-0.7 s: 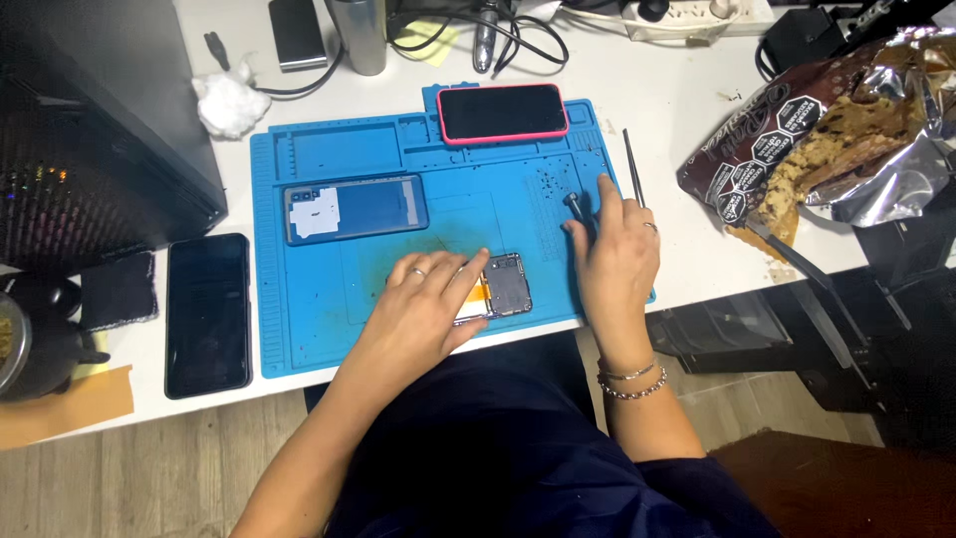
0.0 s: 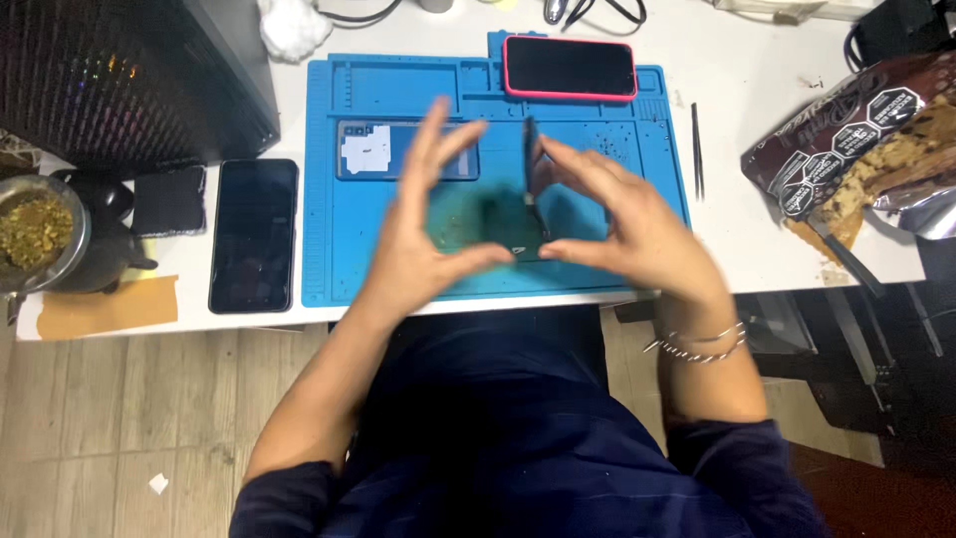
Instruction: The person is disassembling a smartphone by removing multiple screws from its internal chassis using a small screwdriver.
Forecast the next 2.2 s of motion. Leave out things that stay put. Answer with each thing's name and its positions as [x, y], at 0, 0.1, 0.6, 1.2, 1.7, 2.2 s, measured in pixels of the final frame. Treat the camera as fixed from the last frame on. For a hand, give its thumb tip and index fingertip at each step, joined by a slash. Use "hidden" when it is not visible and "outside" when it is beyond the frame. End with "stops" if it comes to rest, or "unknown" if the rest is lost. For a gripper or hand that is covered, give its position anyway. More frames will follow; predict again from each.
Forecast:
opened black smartphone body: [532, 182] [537, 184] [575, 143] [622, 155] [616, 167] [550, 222]
blue phone back cover: [406, 151] [406, 151] [406, 151] [394, 158] [482, 139] [526, 190]
left hand: [524, 266]/[446, 105] [474, 231]/[390, 101] [401, 200]/[412, 168] [399, 175]/[393, 165] [459, 178]/[465, 131] [498, 236]/[532, 150]
right hand: [539, 261]/[541, 140] [550, 246]/[537, 141] [545, 215]/[567, 124] [587, 202]/[608, 136] [583, 221]/[596, 145] [527, 287]/[543, 204]

